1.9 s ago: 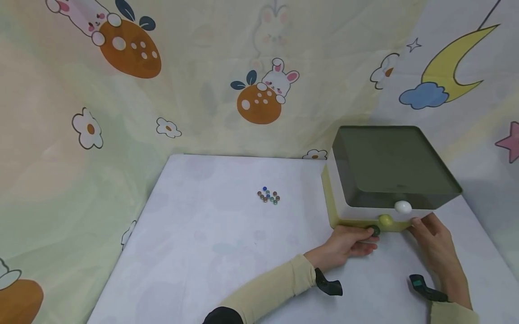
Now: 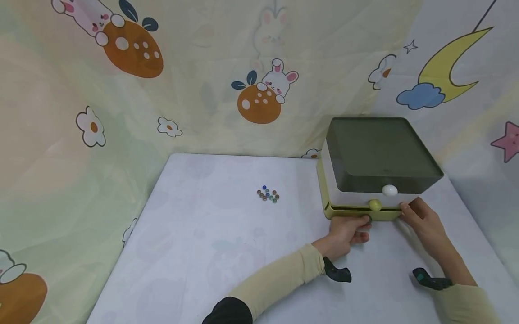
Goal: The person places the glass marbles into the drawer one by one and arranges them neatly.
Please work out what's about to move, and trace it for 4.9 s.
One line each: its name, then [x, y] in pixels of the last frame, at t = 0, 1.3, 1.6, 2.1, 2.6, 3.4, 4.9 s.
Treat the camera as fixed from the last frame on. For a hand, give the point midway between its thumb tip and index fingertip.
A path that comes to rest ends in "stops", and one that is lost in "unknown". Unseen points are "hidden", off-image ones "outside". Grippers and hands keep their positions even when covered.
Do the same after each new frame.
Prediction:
lime green drawer with dark knob: [365, 213] [375, 234] [376, 240] stops
left hand: [373, 221] [390, 271] [390, 280] [390, 285] [387, 296] [346, 281] [264, 190]
right hand: [405, 199] [406, 201] [406, 202] [406, 201] [406, 208] [410, 222] [411, 224]

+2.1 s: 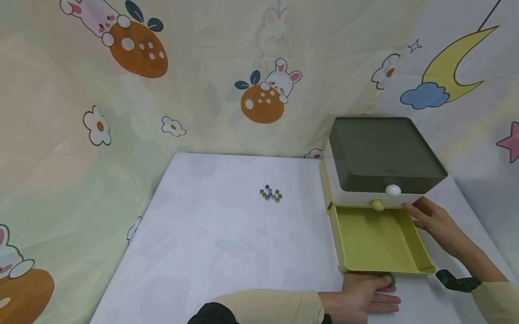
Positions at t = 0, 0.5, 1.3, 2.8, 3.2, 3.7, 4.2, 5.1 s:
amber glass marble: [262, 191] [262, 191] [262, 191] hidden [261, 190] [261, 191] [263, 188] [306, 197]
left hand: [393, 284] [390, 295] [348, 281] [267, 190] [263, 192] [264, 194] [266, 190] [310, 200]
right hand: [410, 201] [409, 208] [414, 223] stops

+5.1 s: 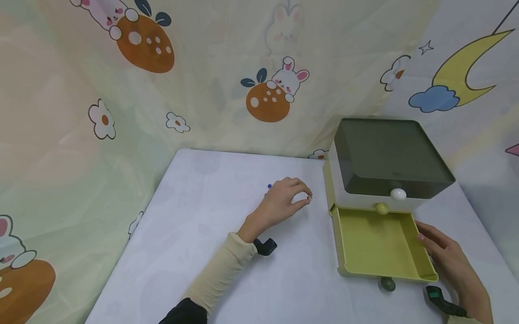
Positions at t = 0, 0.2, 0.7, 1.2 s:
amber glass marble: [309, 198] [322, 205] [353, 221] [372, 230]
left hand: [313, 201] [326, 208] [357, 226] [374, 236]

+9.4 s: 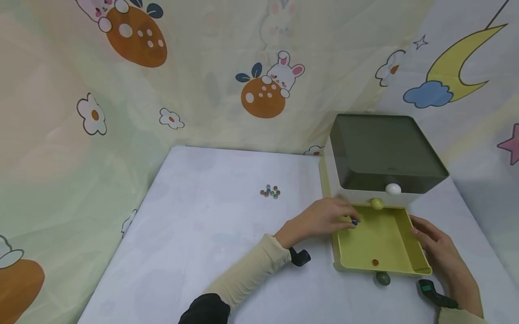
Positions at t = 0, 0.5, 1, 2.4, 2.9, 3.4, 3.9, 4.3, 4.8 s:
dark blue glass marble: [354, 222] [359, 235] hidden [386, 267] stops
left hand: [360, 227] [363, 240] [361, 245] [348, 218] [322, 202] [296, 191] [280, 184] [273, 183] [271, 186]

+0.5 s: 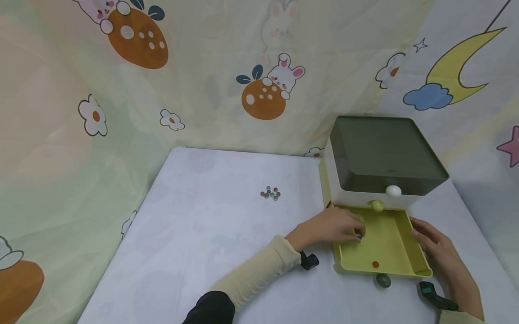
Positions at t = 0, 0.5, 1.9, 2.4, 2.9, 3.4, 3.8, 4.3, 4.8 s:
dark blue glass marble: [359, 237] hidden [387, 269] stops
left hand: [364, 241] [361, 247] [348, 220] [322, 204] [297, 193] [280, 185] [273, 185] stops

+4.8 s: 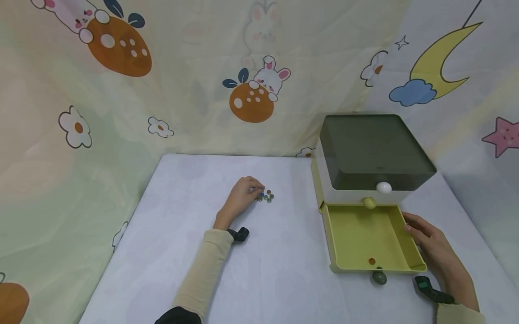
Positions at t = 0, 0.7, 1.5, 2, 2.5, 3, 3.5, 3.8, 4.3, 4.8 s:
pale blue-green glass marble: [263, 191] [262, 191] [267, 190] [292, 196] [320, 206] [341, 220] [355, 224] [363, 228] [364, 231] hidden
left hand: [264, 191] [264, 191] [269, 191] [295, 197] [322, 209] [343, 222] [357, 226] [366, 230] [368, 233] [362, 239]

